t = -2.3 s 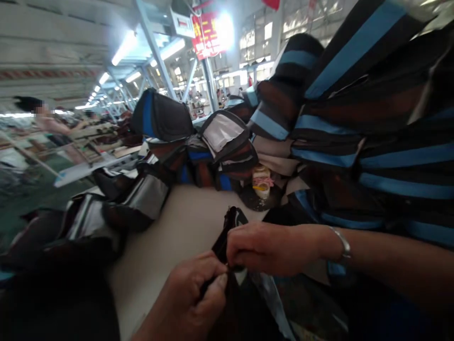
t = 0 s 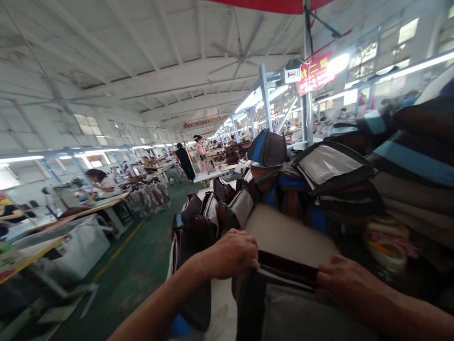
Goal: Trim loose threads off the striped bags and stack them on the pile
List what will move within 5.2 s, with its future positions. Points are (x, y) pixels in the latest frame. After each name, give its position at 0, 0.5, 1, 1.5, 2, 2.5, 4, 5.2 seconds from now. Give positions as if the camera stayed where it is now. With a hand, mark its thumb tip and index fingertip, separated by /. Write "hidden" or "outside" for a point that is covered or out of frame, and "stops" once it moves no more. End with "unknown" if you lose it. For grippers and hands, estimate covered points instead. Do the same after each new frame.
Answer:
dark bag with royal blue stripe and silver lining: (284, 305) (292, 320) outside outside outside outside outside outside
left hand: (263, 270)/(261, 268) (299, 269)/(291, 265) (339, 322)/(335, 314) outside (353, 338)/outside (341, 327)/(338, 337) outside outside
right hand: (319, 292)/(324, 301) (307, 287)/(324, 304) outside/(360, 333) outside outside outside/(356, 334) outside outside/(327, 333)

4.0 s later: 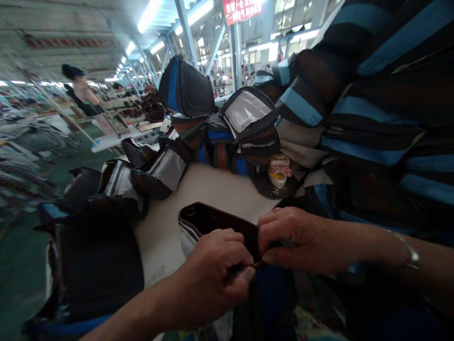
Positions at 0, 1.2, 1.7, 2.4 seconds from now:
dark bag with royal blue stripe and silver lining: (245, 279) (212, 307) (220, 295) (224, 298)
left hand: (247, 271)/(250, 280) (213, 302)/(201, 310) (208, 279)/(197, 297) (229, 264)/(212, 287)
right hand: (268, 259)/(269, 265) (216, 319)/(221, 276) (231, 268)/(225, 262) (246, 253)/(229, 253)

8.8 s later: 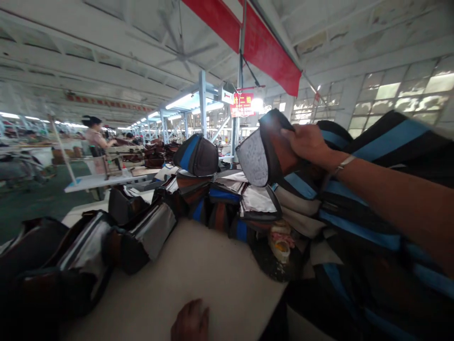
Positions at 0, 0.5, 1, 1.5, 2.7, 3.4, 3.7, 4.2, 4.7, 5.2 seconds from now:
dark bag with light blue and brown stripes and patterned panel: (268, 150) outside outside outside outside outside outside outside hidden hidden
left hand: (200, 307)/(200, 301) (251, 336)/(265, 326) outside outside outside outside outside outside unknown
right hand: (279, 134)/(288, 146) outside outside/(350, 334) outside outside outside outside outside unknown

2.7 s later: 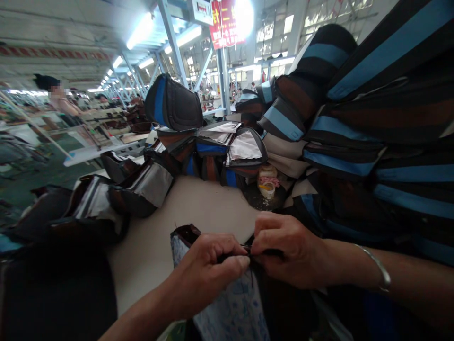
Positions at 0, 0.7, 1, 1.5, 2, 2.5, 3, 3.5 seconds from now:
dark bag with light blue and brown stripes and patterned panel: (245, 292) (261, 298) (254, 302) outside outside outside outside outside
left hand: (247, 252)/(245, 275) (253, 283)/(241, 302) (232, 262)/(230, 279) (135, 315)/(138, 317) outside (156, 334)/outside (159, 324)/outside (171, 340)/outside
right hand: (263, 256)/(260, 264) (268, 267)/(266, 273) (250, 258)/(257, 260) (183, 336)/(193, 287) outside/(187, 320) (191, 307)/(188, 308) (184, 338)/outside outside/(199, 340)

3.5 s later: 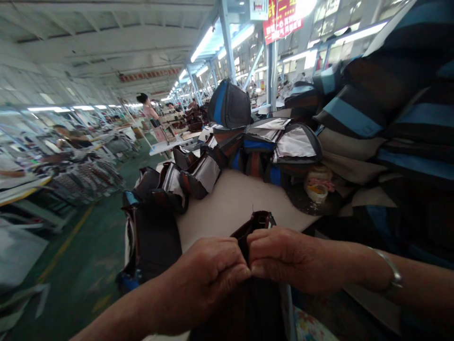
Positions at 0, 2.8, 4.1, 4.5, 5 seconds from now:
dark bag with light blue and brown stripes and patterned panel: (245, 292) (239, 253) (260, 284) (280, 283) (254, 280)
left hand: (252, 269)/(234, 287) (264, 289)/(260, 264) (278, 266)/(269, 279) (269, 271)/(273, 283) (237, 276)/(234, 279)
right hand: (254, 272)/(270, 279) (274, 252)/(281, 250) (290, 279)/(295, 286) (295, 271)/(299, 268) (272, 248)/(273, 259)

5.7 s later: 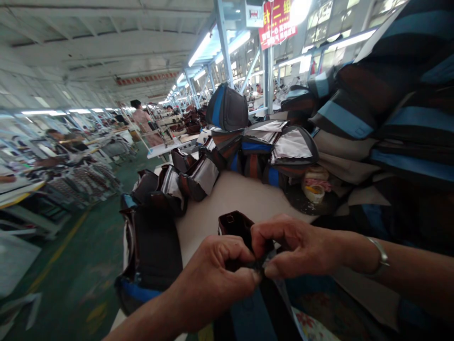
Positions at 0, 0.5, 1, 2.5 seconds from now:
dark bag with light blue and brown stripes and patterned panel: (252, 289) (260, 284) (260, 282) (266, 291)
left hand: (256, 278)/(252, 287) (268, 276)/(255, 284) (259, 269)/(249, 288) (264, 276)/(248, 300)

